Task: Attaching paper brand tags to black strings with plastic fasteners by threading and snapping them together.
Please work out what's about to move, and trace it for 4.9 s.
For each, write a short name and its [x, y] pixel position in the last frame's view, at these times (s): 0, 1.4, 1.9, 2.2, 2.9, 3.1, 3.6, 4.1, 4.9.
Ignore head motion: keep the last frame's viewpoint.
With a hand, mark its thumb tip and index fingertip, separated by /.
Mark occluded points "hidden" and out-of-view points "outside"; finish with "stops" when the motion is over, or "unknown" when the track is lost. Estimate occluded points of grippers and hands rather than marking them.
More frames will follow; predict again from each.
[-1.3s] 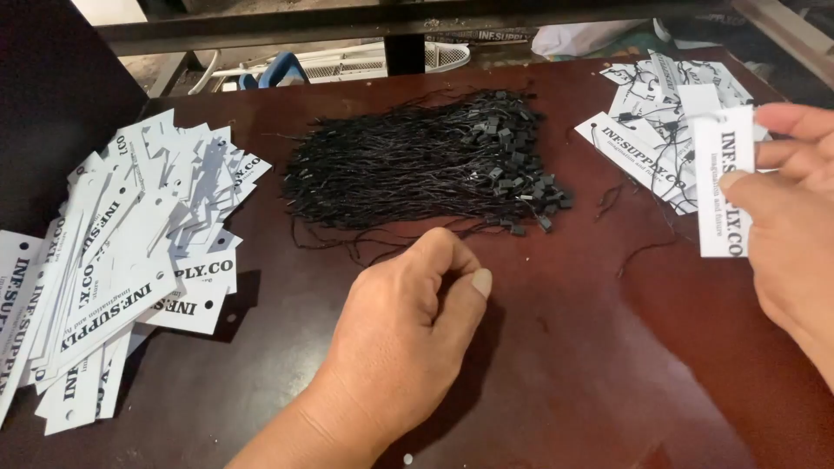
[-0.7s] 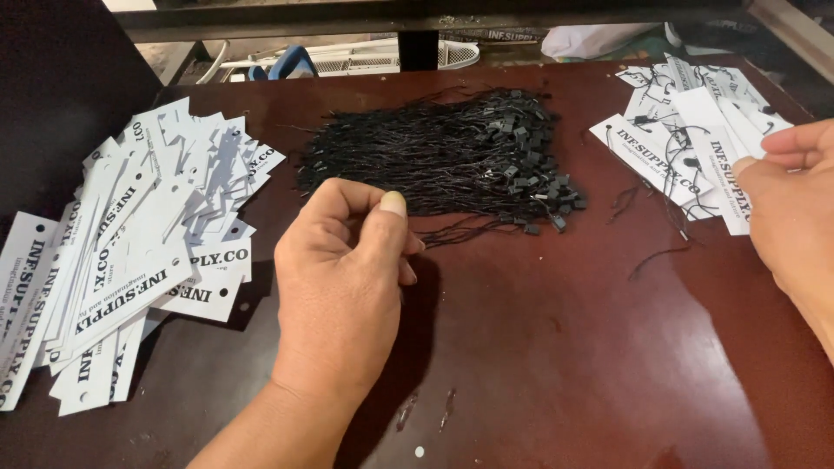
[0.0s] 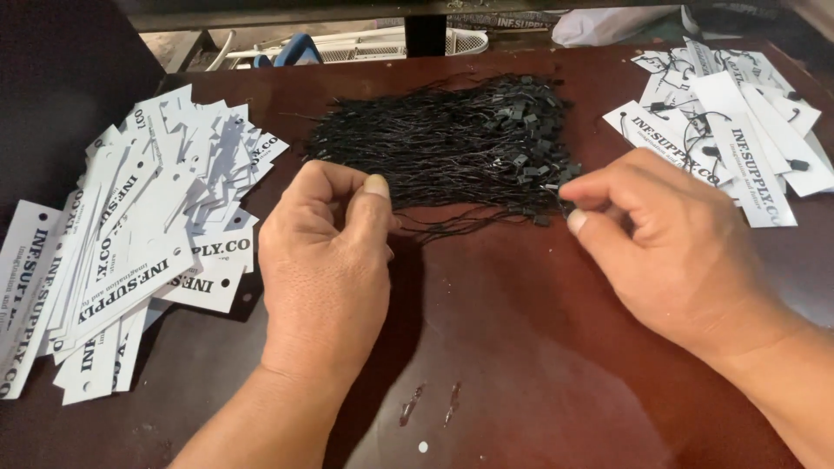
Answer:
black string with plastic fastener: [482, 219] [511, 234] [507, 237] [511, 235] [516, 235] [532, 236] [573, 233] [608, 179] [566, 236]
left hand: [373, 186]/[376, 218] [458, 248]/[450, 266] [452, 251]/[449, 269] [458, 256]/[454, 263] [458, 259]/[447, 268] [464, 255]/[457, 259] [562, 262]/[588, 178] [495, 192]/[502, 195] [494, 202]/[499, 200]
right hand: [586, 218]/[572, 208] [571, 230]/[559, 238] [569, 232]/[574, 243] [571, 223]/[587, 245] [569, 219]/[592, 238] [596, 220]/[612, 230] [609, 224]/[596, 222] [696, 179]/[691, 170] [696, 215]/[661, 213]

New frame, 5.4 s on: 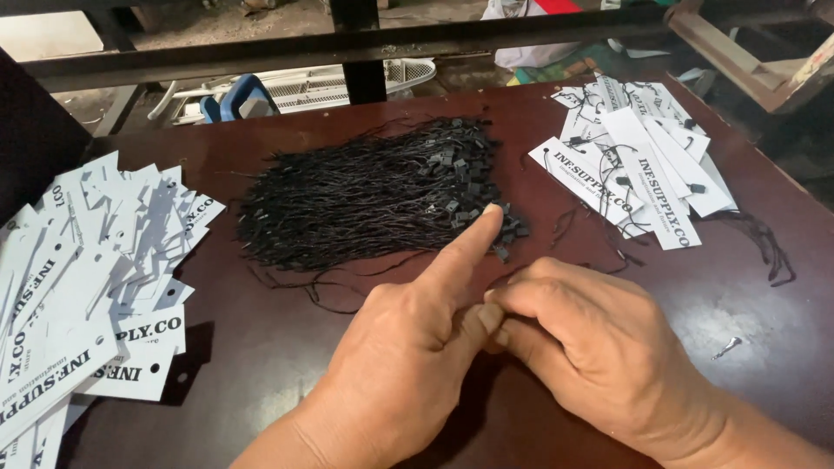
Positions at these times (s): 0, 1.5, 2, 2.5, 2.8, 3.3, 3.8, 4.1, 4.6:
black string with plastic fastener: [498, 297] [507, 293] [504, 292] [504, 292] [505, 293] [505, 293] [499, 290] [524, 275] [535, 254]
white paper brand tag: hidden hidden hidden [172, 240] [163, 253] [269, 214] [415, 239] [502, 265] [511, 303]
left hand: [489, 314]/[490, 210] [114, 233]/[103, 248] [128, 223]/[106, 208] [235, 232]/[172, 192] [199, 257]/[133, 241] [298, 236]/[250, 192] [400, 239]/[430, 249] [484, 271]/[529, 258] [518, 284]/[549, 258]
right hand: [490, 321]/[497, 315] [535, 270]/[532, 275] [535, 271]/[532, 275] [534, 268]/[531, 277] [534, 270]/[531, 280] [531, 270]/[529, 277] [512, 283]/[516, 294] [531, 270]/[534, 266] [546, 257]/[547, 268]

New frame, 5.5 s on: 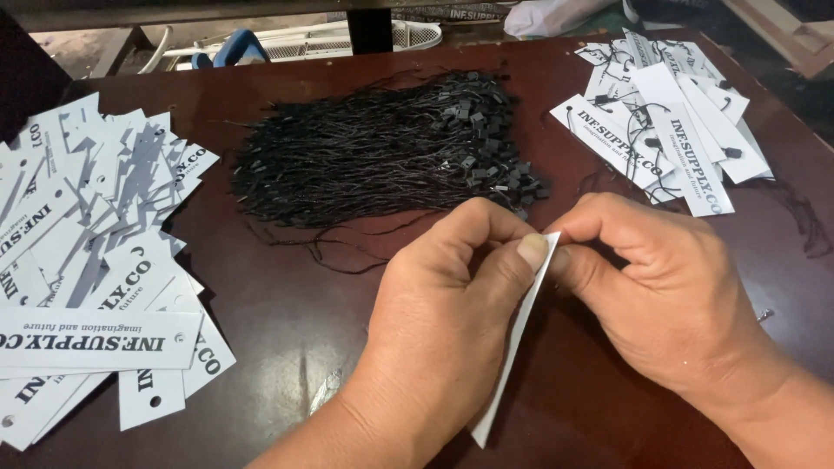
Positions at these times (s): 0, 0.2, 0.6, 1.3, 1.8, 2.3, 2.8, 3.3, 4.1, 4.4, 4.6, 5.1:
black string with plastic fastener: [553, 254] [549, 259] [531, 255] [597, 154] [681, 117] [650, 107] [619, 117] [619, 117] [619, 117] hidden hidden hidden
white paper brand tag: [517, 332] [525, 353] [591, 337] [626, 231] [685, 170] [680, 146] [661, 160] [681, 164] stops
black string with plastic fastener: hidden hidden hidden hidden hidden hidden hidden [478, 222] [497, 220] [496, 222] [496, 222] [512, 241]
left hand: [540, 243]/[535, 268] [527, 246]/[513, 281] [506, 225]/[487, 261] [271, 127]/[306, 153] [467, 226]/[452, 254] [535, 306]/[510, 310] [521, 283]/[491, 301] [419, 206]/[422, 225] [439, 233]/[433, 252] [447, 241]/[436, 256] [448, 242]/[438, 258] [500, 251]/[525, 186]
right hand: [538, 251]/[549, 254] [532, 272]/[540, 265] [531, 282]/[531, 256] [617, 195]/[622, 194] [671, 164]/[698, 143] [688, 164]/[709, 146] [696, 167]/[705, 150] [544, 235]/[524, 224] [547, 245]/[542, 225] [521, 246]/[543, 244] [529, 231]/[552, 248] [538, 244]/[542, 248]

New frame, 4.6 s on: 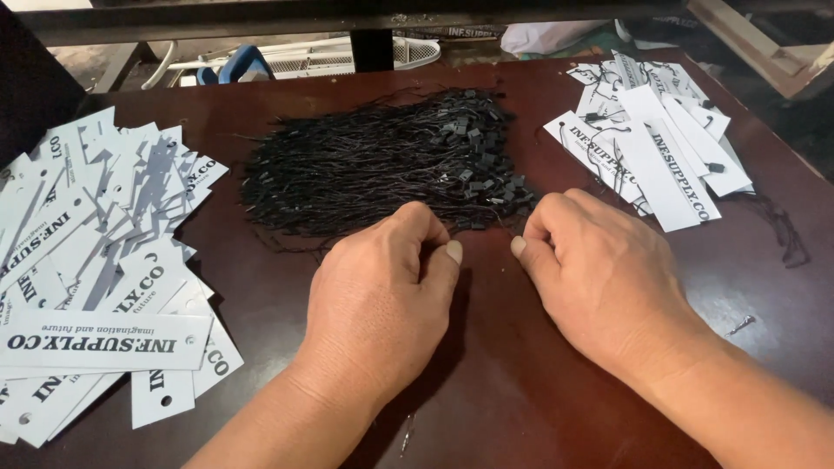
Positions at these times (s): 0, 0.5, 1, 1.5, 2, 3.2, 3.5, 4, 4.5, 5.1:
black string with plastic fastener: [493, 231] [508, 248] [521, 245] [545, 221] [508, 261] [503, 242] [511, 282] [513, 276] [494, 284] [491, 286]
white paper brand tag: [103, 341] [103, 341] [103, 341] [103, 341] [103, 341] [103, 341] [103, 341] [103, 341] [115, 341] [129, 340]
left hand: [447, 249]/[437, 264] [496, 258]/[520, 196] [507, 260]/[517, 254] [479, 247]/[486, 244] [498, 256]/[483, 277] [496, 259]/[485, 233] [508, 260]/[492, 159] [508, 260]/[499, 176] [246, 225]/[274, 201] [144, 345]/[137, 288]
right hand: [525, 239]/[546, 255] [533, 251]/[536, 254] [549, 243]/[554, 247] [619, 210]/[594, 200] [514, 269]/[508, 249] [521, 263]/[517, 233] [505, 275]/[512, 278] [502, 278]/[516, 287] [511, 266]/[513, 274] [508, 269]/[506, 281]

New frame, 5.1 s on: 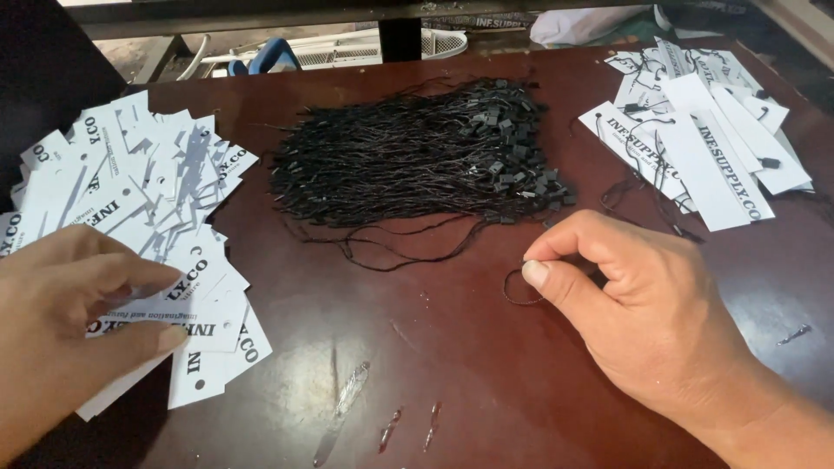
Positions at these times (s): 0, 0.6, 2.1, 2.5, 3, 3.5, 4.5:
black string with plastic fastener: [520, 284] [518, 286] [554, 217] [562, 219] [566, 222] [559, 225] [557, 222]
white paper brand tag: [163, 323] [149, 317] [517, 236] [524, 257] [532, 252] [528, 258] [522, 254]
left hand: [177, 328]/[172, 273] [189, 327]/[149, 293] [508, 268]/[533, 210] [539, 301]/[556, 226] [525, 300]/[560, 225] [529, 294]/[552, 222] [515, 281]/[546, 228]
right hand: [538, 267]/[535, 279] [538, 267]/[537, 277] [561, 224]/[564, 238] [577, 223]/[577, 239] [576, 222]/[579, 241] [570, 235]/[575, 240] [569, 227]/[575, 238]

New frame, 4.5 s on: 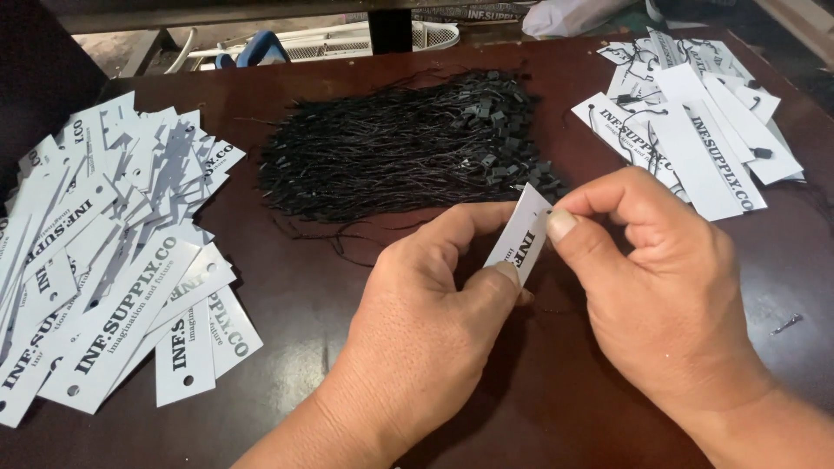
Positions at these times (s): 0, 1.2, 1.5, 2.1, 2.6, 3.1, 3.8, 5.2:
black string with plastic fastener: [550, 215] [576, 193] [591, 189] [571, 207] [569, 198] [569, 198] [573, 204] [551, 213]
white paper brand tag: [515, 248] [527, 272] [514, 261] [545, 288] [531, 288] [528, 286] [577, 258] [531, 271]
white paper brand tag: hidden hidden hidden [517, 267] [428, 220] [123, 173] [127, 200] [127, 200]
left hand: [508, 275]/[539, 221] [514, 281]/[533, 247] [511, 254]/[496, 251] [562, 293]/[484, 302] [407, 213]/[418, 210] [101, 186]/[94, 147] [587, 290]/[569, 298] [535, 265]/[553, 232]
right hand: [562, 220]/[568, 231] [589, 193]/[589, 205] [599, 187]/[598, 199] [580, 202]/[583, 209] [576, 202]/[583, 212] [575, 202]/[578, 213] [569, 205]/[584, 217] [561, 221]/[566, 231]

